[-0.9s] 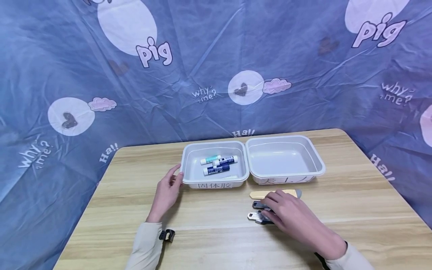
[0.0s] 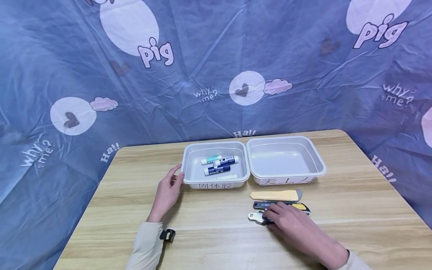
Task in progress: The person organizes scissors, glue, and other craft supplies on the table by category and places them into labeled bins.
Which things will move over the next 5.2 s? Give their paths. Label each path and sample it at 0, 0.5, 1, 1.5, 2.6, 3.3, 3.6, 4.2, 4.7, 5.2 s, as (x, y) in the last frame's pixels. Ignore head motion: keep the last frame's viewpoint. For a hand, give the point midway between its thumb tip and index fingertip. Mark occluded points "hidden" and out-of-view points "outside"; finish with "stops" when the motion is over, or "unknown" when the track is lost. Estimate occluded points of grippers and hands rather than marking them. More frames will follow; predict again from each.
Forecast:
teal and black utility knife: (275, 219) (275, 219) (275, 222) (274, 223) (270, 219) (266, 213) (266, 212) (263, 202) (266, 191) (271, 182)
right hand: (271, 223) (272, 222) (273, 225) (274, 225) (269, 220) (264, 212) (263, 210) (261, 203) (264, 192) (270, 183)

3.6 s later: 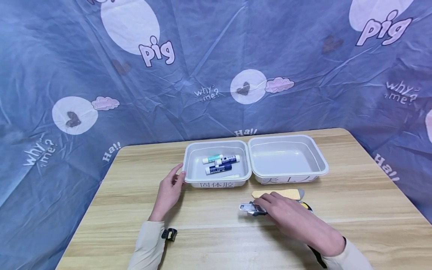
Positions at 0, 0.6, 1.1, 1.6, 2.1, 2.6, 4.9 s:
teal and black utility knife: (267, 211) (265, 201) (268, 190) (273, 181) (277, 174) (277, 168) (282, 151)
right hand: (265, 209) (263, 201) (266, 191) (271, 182) (277, 173) (278, 168) (282, 151)

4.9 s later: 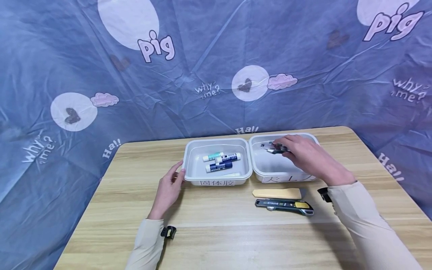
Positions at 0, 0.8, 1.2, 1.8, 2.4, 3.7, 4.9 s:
teal and black utility knife: (283, 149) (283, 152) (282, 154) (281, 156) (280, 160) (280, 162) (283, 163)
right hand: (283, 150) (283, 153) (282, 156) (282, 158) (280, 163) (280, 166) (285, 156)

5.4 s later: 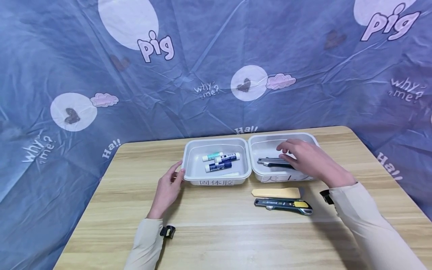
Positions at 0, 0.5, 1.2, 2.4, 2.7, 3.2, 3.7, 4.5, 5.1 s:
right hand: (285, 155) (285, 161) (283, 178) (284, 201) (287, 206) (288, 209) stops

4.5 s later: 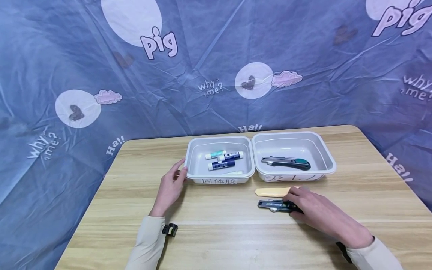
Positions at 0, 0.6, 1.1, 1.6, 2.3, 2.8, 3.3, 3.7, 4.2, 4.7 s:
black and yellow utility knife: (287, 206) (287, 206) (286, 206) (286, 205) (285, 201) (284, 191) (283, 176) (285, 165) (287, 142) (289, 130)
right hand: (293, 209) (293, 210) (293, 210) (293, 210) (292, 204) (290, 194) (289, 179) (293, 168) (295, 144) (296, 133)

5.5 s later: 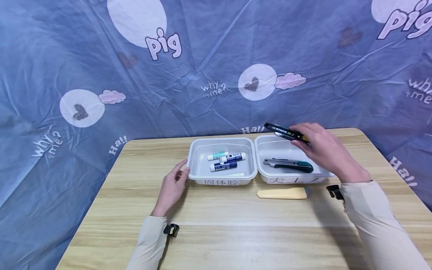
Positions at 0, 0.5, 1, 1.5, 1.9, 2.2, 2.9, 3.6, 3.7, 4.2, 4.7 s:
black and yellow utility knife: (291, 134) (290, 138) (290, 145) (290, 150) (290, 154) (289, 156) (290, 160) stops
right hand: (297, 136) (297, 141) (298, 147) (298, 152) (297, 156) (298, 158) (299, 162) (300, 162) (301, 161) (302, 160) (303, 168)

